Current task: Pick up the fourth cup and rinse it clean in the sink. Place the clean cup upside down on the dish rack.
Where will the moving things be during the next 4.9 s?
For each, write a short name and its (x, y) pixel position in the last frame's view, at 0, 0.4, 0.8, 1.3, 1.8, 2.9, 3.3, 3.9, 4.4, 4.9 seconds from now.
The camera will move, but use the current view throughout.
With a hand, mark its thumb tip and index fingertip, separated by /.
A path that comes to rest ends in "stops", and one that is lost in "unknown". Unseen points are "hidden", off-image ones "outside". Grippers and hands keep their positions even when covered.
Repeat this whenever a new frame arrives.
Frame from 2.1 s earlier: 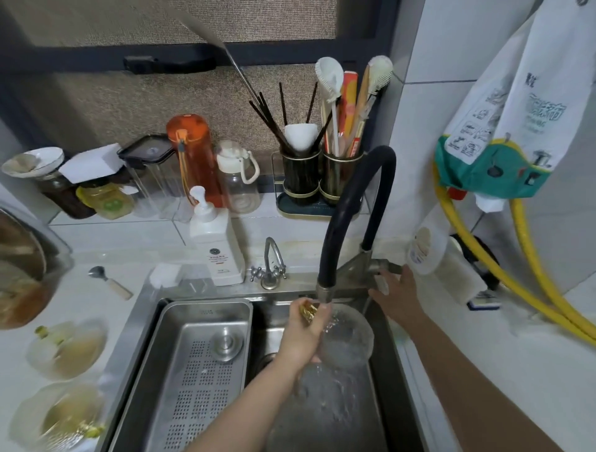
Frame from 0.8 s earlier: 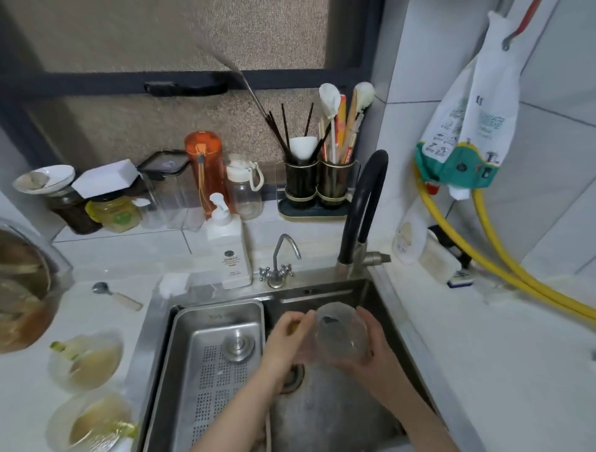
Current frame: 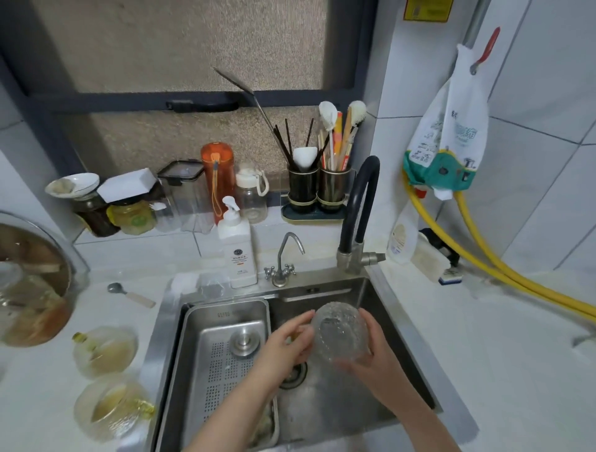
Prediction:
textured glass cup with gold handle: (339, 333) (362, 340) (362, 346) (216, 385) outside outside outside outside outside outside
left hand: (314, 330)/(315, 313) (339, 338)/(330, 321) (350, 357)/(337, 334) (214, 400)/(185, 367) outside outside outside outside outside outside
right hand: (325, 365)/(352, 309) (356, 384)/(363, 336) (363, 381)/(369, 336) (235, 411)/(243, 345) outside outside outside outside outside outside

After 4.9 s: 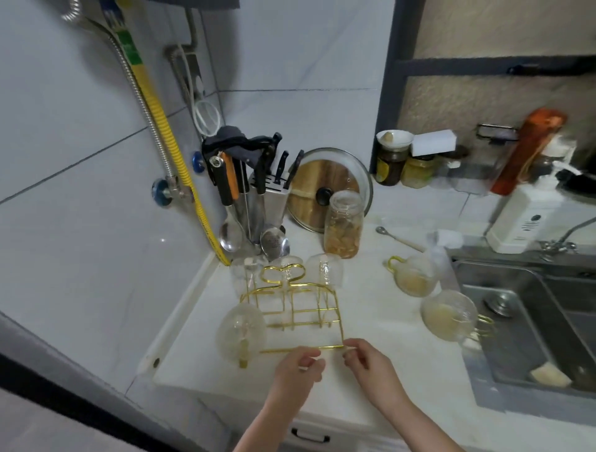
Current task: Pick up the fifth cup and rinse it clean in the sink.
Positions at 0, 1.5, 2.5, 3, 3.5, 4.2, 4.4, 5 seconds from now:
textured glass cup with gold handle: (450, 315) (465, 311) outside outside outside outside outside outside
left hand: (321, 361)/(321, 356) (497, 315)/(466, 282) outside outside outside outside outside outside
right hand: (347, 355)/(341, 347) (502, 316)/(498, 311) outside outside outside outside outside outside

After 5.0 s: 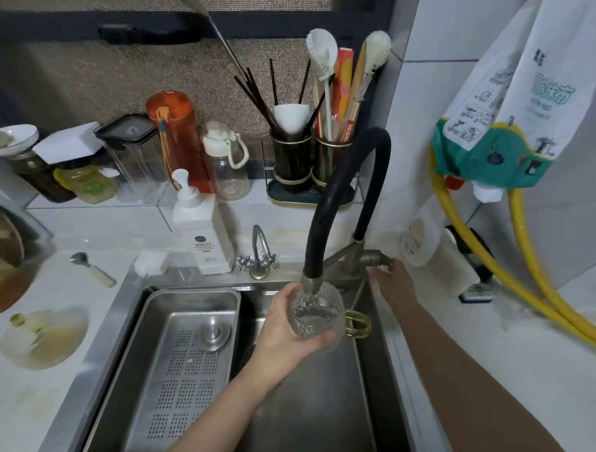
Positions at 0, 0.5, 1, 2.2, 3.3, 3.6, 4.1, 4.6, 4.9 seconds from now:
textured glass cup with gold handle: (317, 315) (321, 311) (309, 312) (293, 337) (294, 341) (296, 344) (284, 334) (292, 325) (307, 332)
left hand: (339, 338)/(308, 284) (340, 336)/(310, 285) (328, 336)/(295, 284) (294, 355)/(285, 307) (294, 336)/(282, 302) (297, 339)/(283, 305) (286, 333)/(268, 305) (307, 349)/(295, 291) (310, 327)/(312, 301)
right hand: (375, 265)/(385, 262) (390, 265)/(380, 265) (358, 284)/(355, 282) (324, 357)/(319, 352) (323, 342)/(316, 342) (325, 347)/(319, 343) (320, 340)/(307, 348) (298, 316)/(301, 304) (324, 305)/(313, 310)

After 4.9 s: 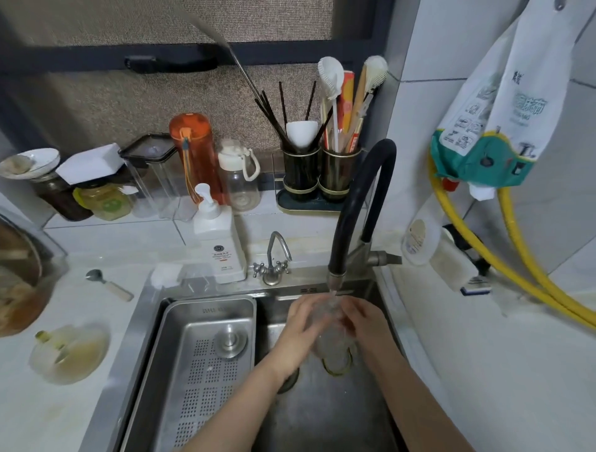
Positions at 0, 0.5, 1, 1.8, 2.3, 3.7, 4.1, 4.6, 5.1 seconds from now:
textured glass cup with gold handle: (331, 326) (326, 317) (316, 319) (328, 316) (331, 316) (325, 322) (322, 326) (325, 325) (318, 324)
left hand: (334, 321)/(333, 298) (322, 287)/(319, 293) (307, 287)/(325, 302) (318, 304)/(307, 305) (318, 315)/(308, 325) (307, 317)/(300, 326) (303, 320)/(297, 329) (308, 319)/(303, 328) (301, 318)/(293, 328)
right hand: (344, 301)/(333, 307) (336, 312)/(327, 309) (318, 328)/(307, 317) (311, 339)/(308, 340) (318, 343)/(314, 317) (309, 340)/(311, 329) (304, 351)/(309, 343) (318, 347)/(315, 326) (312, 345)/(300, 327)

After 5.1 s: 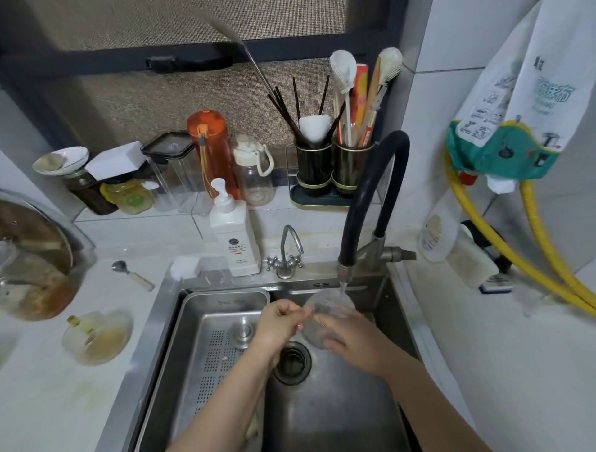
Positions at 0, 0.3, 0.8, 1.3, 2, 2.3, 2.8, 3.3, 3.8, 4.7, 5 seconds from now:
textured glass cup with gold handle: (329, 316) (331, 319) (330, 320) (343, 316) (335, 317) (332, 312) (335, 309) (351, 304) (348, 298) (310, 344) (302, 356)
left hand: (311, 310)/(304, 318) (307, 311)/(301, 319) (332, 318)/(337, 310) (324, 296)/(334, 307) (317, 288)/(319, 289) (330, 298)/(321, 282) (352, 285)/(318, 282) (373, 319)/(340, 275) (366, 314)/(342, 271) (332, 350)/(298, 305) (297, 354)/(297, 329)
right hand: (322, 336)/(311, 318) (328, 326)/(333, 286) (313, 336)/(322, 310) (324, 323)/(344, 286) (325, 304)/(327, 295) (330, 300)/(330, 282) (340, 307)/(342, 288) (382, 285)/(386, 262) (384, 276)/(387, 261) (303, 366)/(324, 334) (313, 365)/(333, 330)

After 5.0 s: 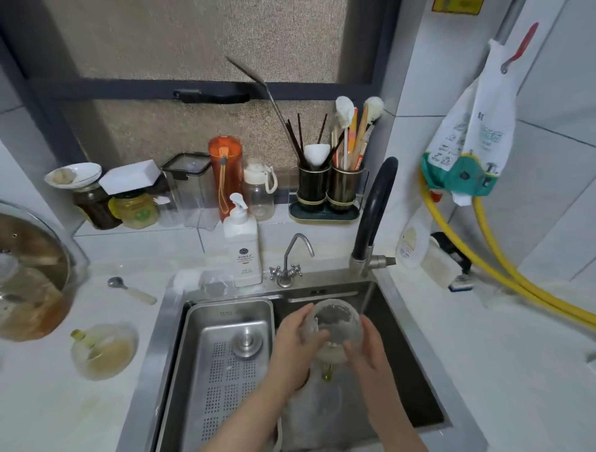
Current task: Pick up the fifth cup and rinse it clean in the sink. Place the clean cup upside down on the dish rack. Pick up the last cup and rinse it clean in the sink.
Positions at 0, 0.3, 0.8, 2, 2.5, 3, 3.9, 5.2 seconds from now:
textured glass cup with gold handle: (333, 331) (349, 335) (345, 347) outside outside outside outside outside
left hand: (325, 334)/(326, 310) (339, 342)/(331, 310) (337, 356)/(322, 324) outside outside outside outside (62, 372)/(77, 335)
right hand: (340, 341)/(352, 313) (357, 338)/(362, 317) (358, 347)/(354, 330) outside outside outside outside (78, 376)/(93, 340)

